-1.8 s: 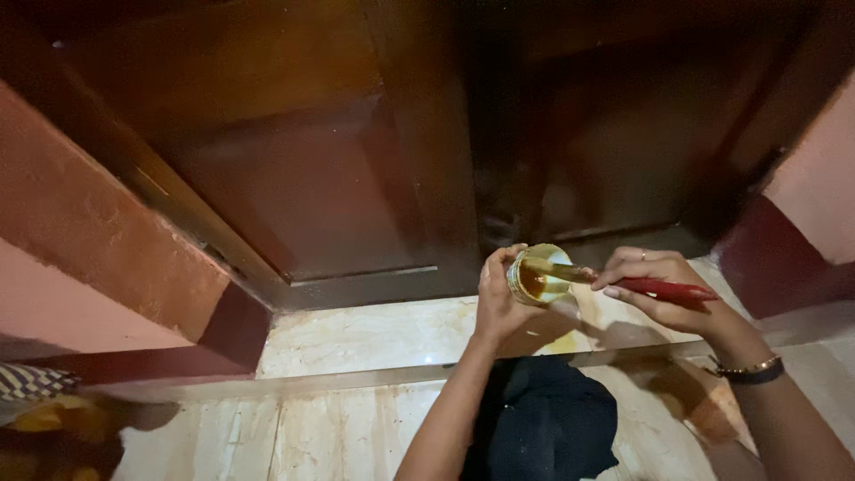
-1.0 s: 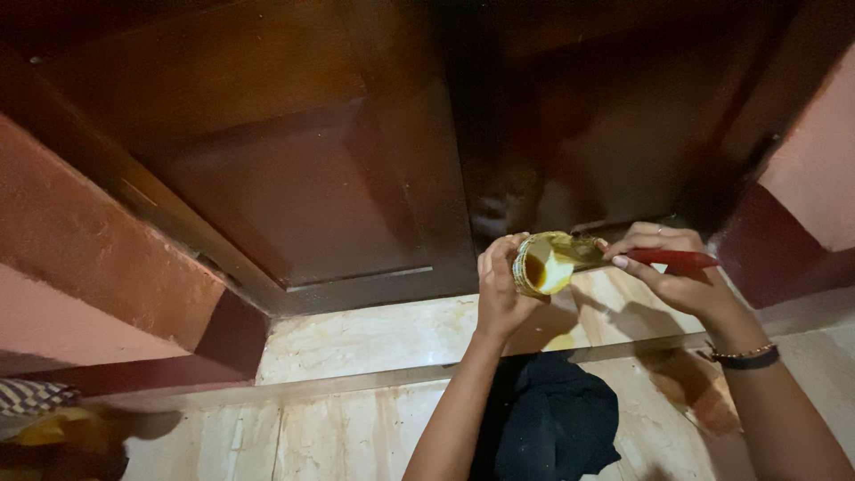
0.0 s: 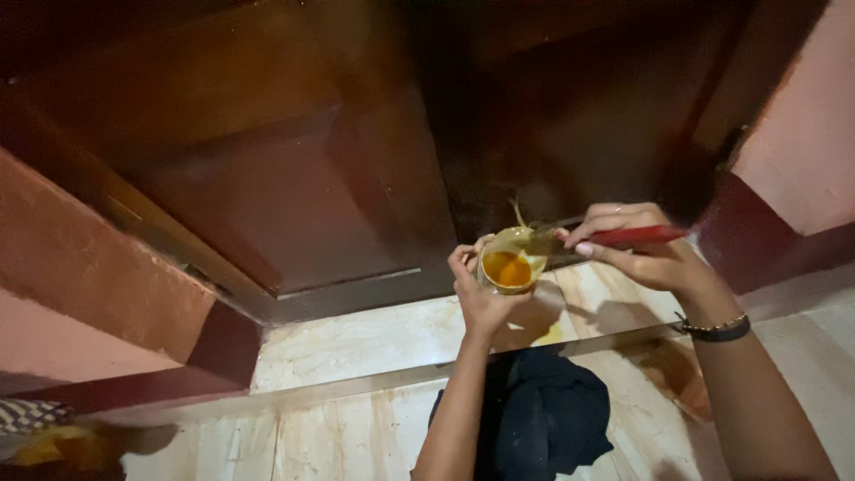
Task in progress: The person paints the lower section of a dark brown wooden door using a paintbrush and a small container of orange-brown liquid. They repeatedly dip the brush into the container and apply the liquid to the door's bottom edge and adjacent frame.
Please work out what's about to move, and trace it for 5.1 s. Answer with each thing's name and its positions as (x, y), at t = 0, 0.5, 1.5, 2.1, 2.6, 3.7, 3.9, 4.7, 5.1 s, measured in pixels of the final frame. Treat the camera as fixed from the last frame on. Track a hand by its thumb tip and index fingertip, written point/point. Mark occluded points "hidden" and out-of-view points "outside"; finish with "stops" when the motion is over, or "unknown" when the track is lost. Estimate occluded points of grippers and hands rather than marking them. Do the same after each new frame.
small plastic cup of varnish: (512, 262) (506, 265) (507, 263) (488, 258) stops
red-handled paintbrush: (596, 238) (607, 228) (640, 226) (737, 225) (694, 232) (644, 241) (672, 221) (754, 181) (682, 222)
left hand: (534, 283)/(473, 245) (527, 288)/(464, 249) (529, 284)/(467, 248) (516, 276)/(445, 249) stops
right hand: (579, 251)/(572, 245) (591, 239)/(584, 237) (626, 214)/(620, 223) (742, 211)/(740, 221) (700, 217)/(699, 220) (640, 253)/(640, 245) (665, 229)/(667, 227) (758, 188)/(764, 189) (689, 209)/(680, 213)

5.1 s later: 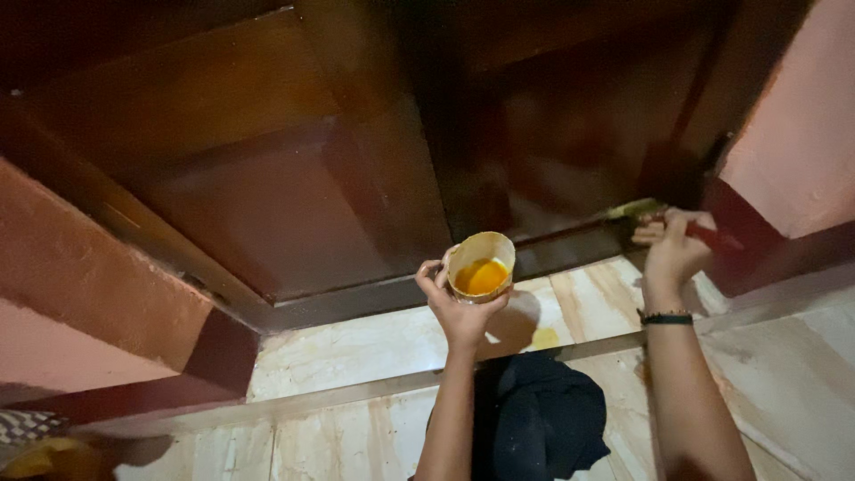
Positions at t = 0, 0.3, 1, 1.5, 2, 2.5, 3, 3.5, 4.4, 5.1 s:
small plastic cup of varnish: (481, 267) (471, 264) (472, 266) (473, 267) (465, 266) (462, 267) (457, 267) (457, 266) (458, 263) (464, 261)
red-handled paintbrush: (672, 223) (718, 169) (698, 167) (639, 236) (717, 176) (635, 217) (625, 250) (664, 208) (601, 262) (737, 177)
left hand: (510, 285)/(439, 260) (501, 281)/(430, 258) (501, 283)/(429, 259) (503, 283)/(430, 260) (496, 282)/(423, 261) (494, 284)/(419, 262) (489, 283)/(416, 263) (487, 281)/(415, 262) (491, 277)/(415, 258) (496, 278)/(418, 256)
right hand: (678, 210)/(671, 214) (733, 161)/(731, 166) (712, 159)/(708, 165) (644, 223)/(640, 231) (728, 171)/(725, 174) (642, 201)/(638, 207) (634, 237)/(630, 242) (672, 208)/(672, 208) (608, 249)/(604, 254) (752, 166)/(749, 170)

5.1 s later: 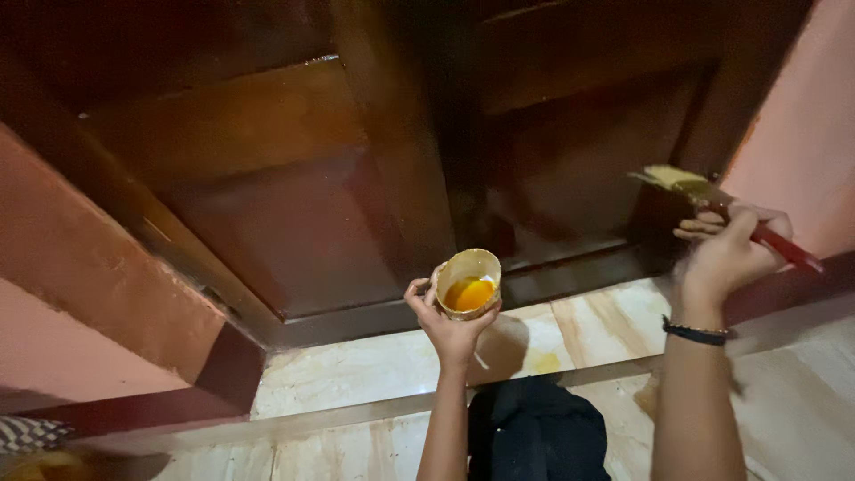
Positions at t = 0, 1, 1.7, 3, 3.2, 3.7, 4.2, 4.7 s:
small plastic cup of varnish: (469, 283) (417, 293) (396, 319) (366, 327) (346, 326) (330, 329) (335, 339) (354, 320)
red-handled paintbrush: (732, 214) (644, 223) (483, 265) (392, 362) (373, 341) (358, 329) (377, 310) (381, 297)
left hand: (499, 301)/(425, 276) (452, 305)/(372, 296) (430, 331)/(351, 314) (391, 353)/(322, 303) (371, 349)/(302, 309) (359, 335)/(291, 318) (370, 351)/(294, 327) (383, 327)/(315, 311)
right hand: (746, 204)/(743, 207) (665, 230)/(657, 227) (484, 256)/(482, 260) (385, 358)/(382, 351) (370, 349)/(365, 341) (350, 336)/(353, 338) (362, 314)/(365, 314) (370, 300)/(372, 297)

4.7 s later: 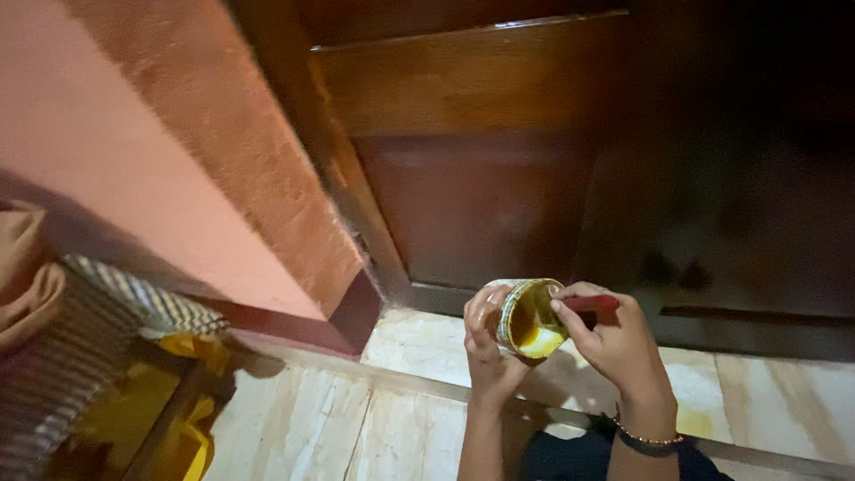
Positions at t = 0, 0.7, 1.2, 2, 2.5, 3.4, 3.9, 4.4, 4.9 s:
small plastic cup of varnish: (530, 318) (472, 319) (461, 308) (471, 316) (492, 310) (485, 299) (482, 303) (474, 301) (471, 302)
red-handled paintbrush: (566, 305) (494, 316) (509, 309) (516, 313) (522, 314) (508, 316) (502, 323) (509, 331) (537, 310)
left hand: (555, 336)/(496, 296) (498, 334)/(432, 300) (487, 330)/(425, 286) (488, 338)/(443, 287) (514, 340)/(460, 284) (505, 322)/(451, 277) (501, 325)/(445, 275) (495, 317)/(438, 276) (492, 327)/(435, 278)
right hand: (555, 304)/(554, 300) (484, 319)/(480, 310) (496, 306)/(495, 299) (506, 306)/(507, 308) (513, 312)/(515, 304) (505, 316)/(497, 302) (511, 327)/(490, 304) (493, 334)/(490, 323) (522, 306)/(519, 299)

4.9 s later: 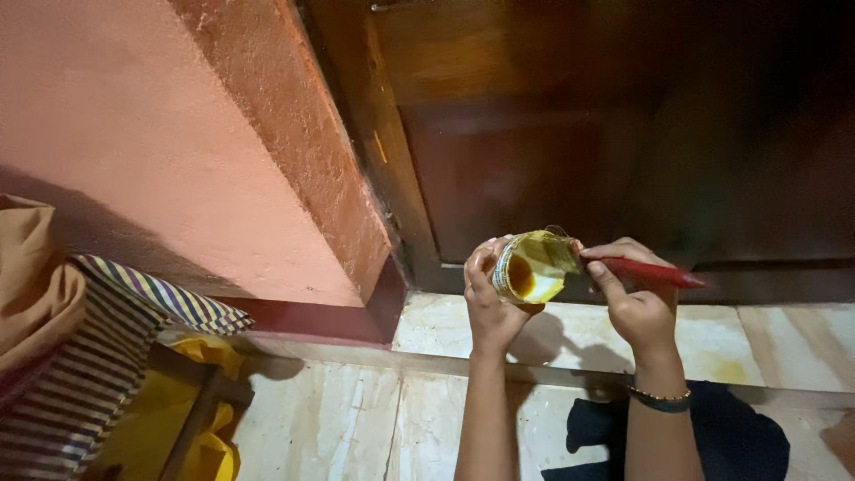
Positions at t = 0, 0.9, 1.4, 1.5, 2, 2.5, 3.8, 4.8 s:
small plastic cup of varnish: (528, 269) (518, 262) (512, 262) (512, 261) (523, 266) (535, 270) (533, 266) (520, 253)
red-handled paintbrush: (605, 265) (591, 271) (619, 265) (624, 265) (616, 277) (607, 286) (638, 259) (696, 255)
left hand: (550, 293)/(490, 248) (543, 283)/(473, 247) (542, 277)/(468, 250) (542, 277)/(468, 249) (549, 290)/(487, 248) (556, 290)/(503, 250) (565, 286)/(492, 249) (554, 275)/(479, 242)
right hand: (589, 264)/(586, 256) (570, 272)/(574, 259) (607, 264)/(605, 258) (613, 264)/(611, 258) (599, 279)/(596, 268) (594, 288)/(592, 278) (633, 258)/(632, 252) (705, 254)/(705, 255)

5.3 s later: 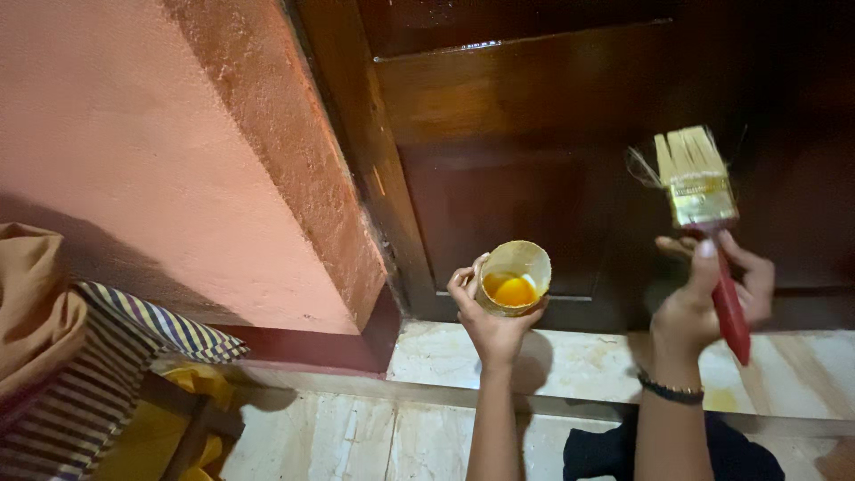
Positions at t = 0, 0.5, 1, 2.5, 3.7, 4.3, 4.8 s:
small plastic cup of varnish: (514, 278) (513, 277) (517, 278) (507, 285) (494, 282) (485, 281) (474, 284)
red-handled paintbrush: (709, 238) (646, 282) (738, 205) (725, 222) (596, 264) (597, 243) (582, 295)
left hand: (548, 296)/(474, 267) (545, 295)/(472, 267) (550, 296)/(475, 267) (540, 302)/(466, 274) (529, 298)/(452, 273) (519, 297)/(444, 273) (507, 298)/(434, 275)
right hand: (707, 247)/(715, 246) (643, 283)/(645, 285) (742, 208)/(736, 212) (736, 212)/(724, 224) (585, 279)/(588, 272) (591, 263)/(591, 254) (573, 313)/(576, 302)

